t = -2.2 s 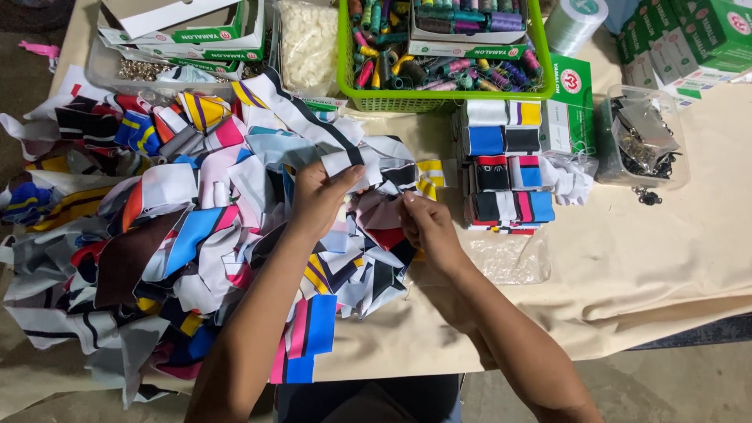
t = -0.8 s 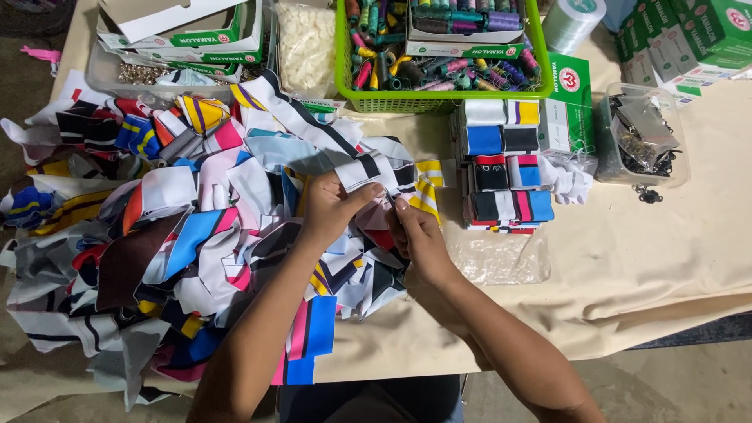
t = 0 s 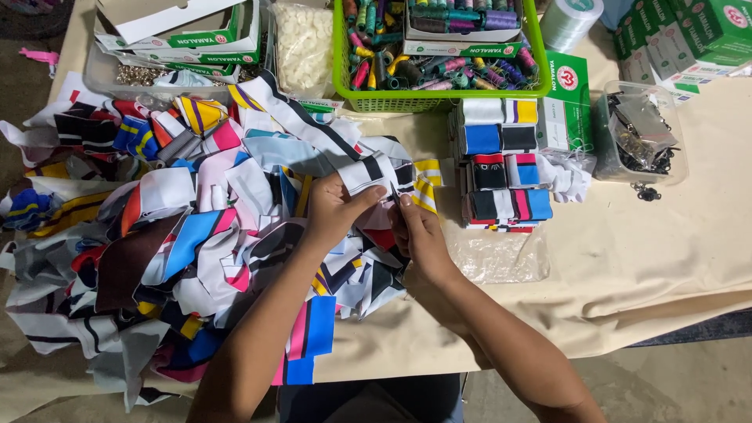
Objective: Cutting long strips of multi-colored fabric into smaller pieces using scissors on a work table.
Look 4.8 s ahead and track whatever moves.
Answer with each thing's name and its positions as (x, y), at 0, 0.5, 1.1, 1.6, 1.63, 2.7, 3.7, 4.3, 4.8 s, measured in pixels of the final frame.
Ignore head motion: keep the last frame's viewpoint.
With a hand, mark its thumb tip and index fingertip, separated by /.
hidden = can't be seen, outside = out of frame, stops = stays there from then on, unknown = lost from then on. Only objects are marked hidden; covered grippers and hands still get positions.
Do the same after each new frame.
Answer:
white fabric strip with black stripe: (364, 173) (376, 178) (361, 173) (366, 179) (366, 179) (364, 179) (364, 175) (365, 177) (342, 159)
small thread snips: (396, 197) (425, 195) (418, 198) (412, 203) (412, 203) (402, 211) (403, 207) (402, 208) (390, 195)
left hand: (388, 191)/(380, 175) (398, 200)/(389, 184) (390, 186)/(391, 201) (397, 190)/(396, 200) (396, 191)/(396, 201) (384, 212)/(385, 214) (385, 208)/(388, 201) (377, 202)/(385, 198) (366, 175)/(361, 170)
right hand: (405, 192)/(391, 225) (402, 197)/(403, 219) (404, 199)/(403, 211) (402, 199)/(396, 204) (402, 200)/(397, 205) (403, 211)/(401, 203) (401, 209)/(398, 200) (401, 214)/(397, 202) (406, 193)/(384, 200)

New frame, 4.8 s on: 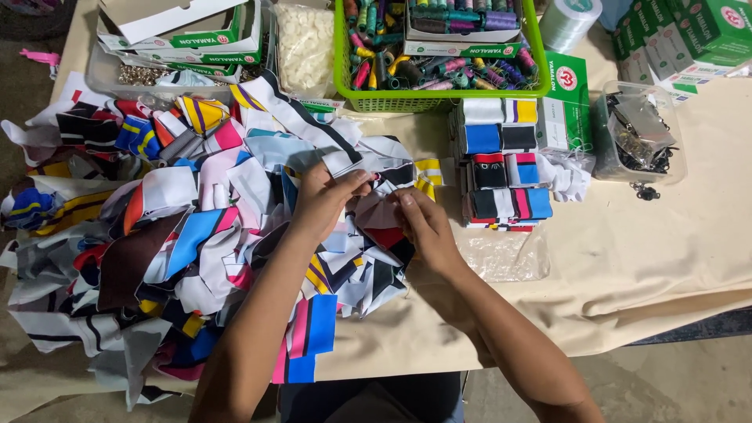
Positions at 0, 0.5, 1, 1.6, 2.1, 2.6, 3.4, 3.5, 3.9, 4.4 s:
white fabric strip with black stripe: (343, 160) (349, 165) (351, 166) (365, 174) (365, 169) (367, 170) stops
small thread snips: (391, 195) (388, 196) (390, 197) (399, 197) (399, 195) (399, 196) (399, 197) (399, 197) (403, 199) (427, 185)
left hand: (367, 175)/(362, 171) (374, 180)/(367, 175) (375, 180)/(367, 174) (390, 195)/(382, 187) (389, 191)/(378, 183) (392, 192)/(381, 184) (393, 196)/(384, 184) (392, 196)/(385, 183) (395, 199)/(385, 185) (388, 203)/(379, 181)
right hand: (407, 193)/(385, 201) (399, 196)/(382, 206) (400, 194)/(383, 209) (409, 192)/(390, 210) (409, 192)/(393, 211) (408, 193)/(392, 213) (408, 193)/(393, 214) (408, 193)/(392, 214) (407, 194)/(392, 215) (416, 183)/(407, 201)

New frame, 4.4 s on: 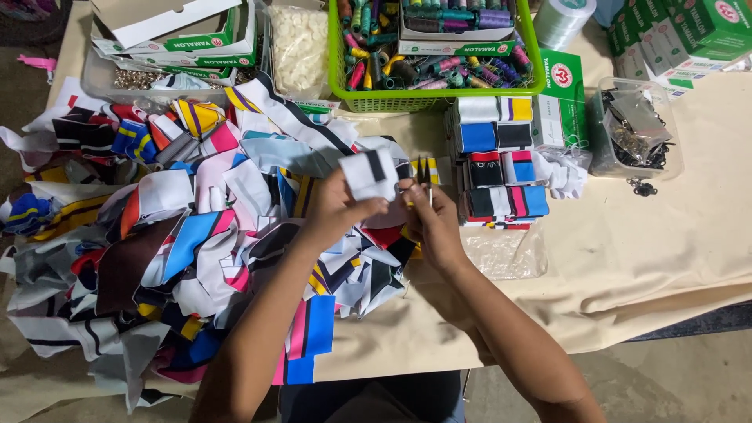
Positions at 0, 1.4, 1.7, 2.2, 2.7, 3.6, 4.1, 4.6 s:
white fabric strip with black stripe: (367, 173) (362, 181) (375, 184) (364, 183) (365, 183) (347, 168) stops
small thread snips: (424, 183) (408, 200) (441, 181) (414, 199) (416, 198) (403, 194) (387, 196) (389, 197)
left hand: (385, 202)/(375, 180) (390, 189)/(379, 183) (382, 178)/(375, 190) (374, 183)/(376, 194) (391, 203)/(387, 195) (370, 180)/(365, 177) (369, 174)/(362, 169) (374, 178)/(367, 177)
right hand: (412, 181)/(404, 199) (387, 199)/(395, 215) (414, 184)/(419, 202) (389, 198)/(394, 211) (392, 194)/(393, 203) (415, 185)/(390, 212) (398, 197)/(392, 226) (398, 195)/(391, 226)

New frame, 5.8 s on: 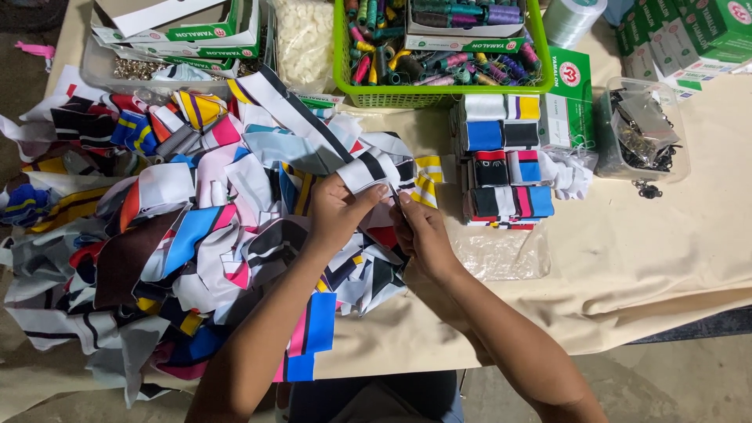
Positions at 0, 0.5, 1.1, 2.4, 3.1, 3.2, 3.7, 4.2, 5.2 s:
small thread snips: (396, 197) (395, 197) (396, 198) (401, 199) (402, 198) (402, 197) (423, 191) (437, 191) (422, 193)
left hand: (392, 190)/(383, 178) (388, 187)/(383, 177) (391, 196)/(386, 182) (395, 199)/(388, 186) (397, 204)/(390, 185) (391, 198)/(384, 179) (412, 237)/(393, 197) (395, 202)/(412, 224) (394, 195)/(388, 186)
right hand: (403, 190)/(393, 222) (403, 192)/(395, 225) (405, 190)/(397, 225) (407, 190)/(396, 223) (410, 188)/(399, 224) (413, 187)/(398, 224) (397, 195)/(403, 207) (407, 197)/(406, 196) (395, 196)/(399, 207)

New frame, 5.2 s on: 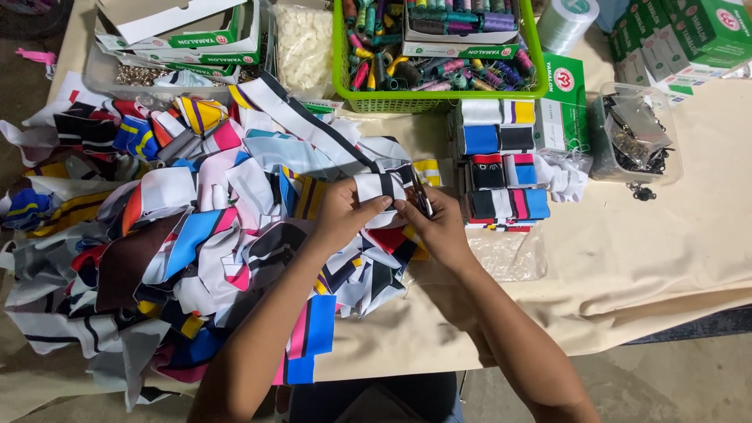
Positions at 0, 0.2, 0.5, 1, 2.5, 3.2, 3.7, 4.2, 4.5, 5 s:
white fabric strip with black stripe: (375, 186) (376, 185) (374, 184) (369, 170) (375, 177) (368, 180) (348, 172) stops
small thread snips: (422, 196) (420, 197) (420, 200) (435, 185) (421, 197) (432, 189) (399, 198) (393, 201) stops
left hand: (394, 198)/(388, 189) (397, 201)/(390, 191) (394, 205)/(386, 189) (384, 200)/(375, 167) (380, 179)/(373, 168) (398, 181)/(405, 183) (376, 184)/(367, 176) (374, 189)/(366, 175) (372, 187)/(362, 171) (371, 185)/(361, 165)
right hand: (395, 199)/(399, 210) (396, 196)/(399, 208) (394, 198)/(400, 208) (409, 185)/(410, 184) (396, 205)/(397, 204) (405, 202)/(402, 198) (410, 189)/(393, 216) (403, 198)/(397, 225) stops

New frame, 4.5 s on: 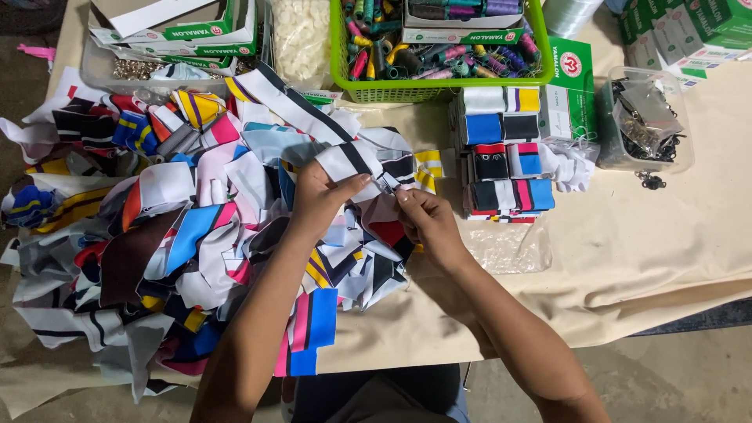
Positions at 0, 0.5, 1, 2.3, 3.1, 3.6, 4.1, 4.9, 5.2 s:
white fabric strip with black stripe: (347, 160) (345, 158) (345, 157) (369, 171) stops
left hand: (372, 177)/(362, 161) (371, 175)/(360, 155) (373, 177)/(362, 153) (394, 196)/(385, 177) (398, 196)/(389, 173) (402, 193)/(393, 171) (402, 194)/(393, 171) (404, 195)/(393, 168) (406, 200)/(398, 173)

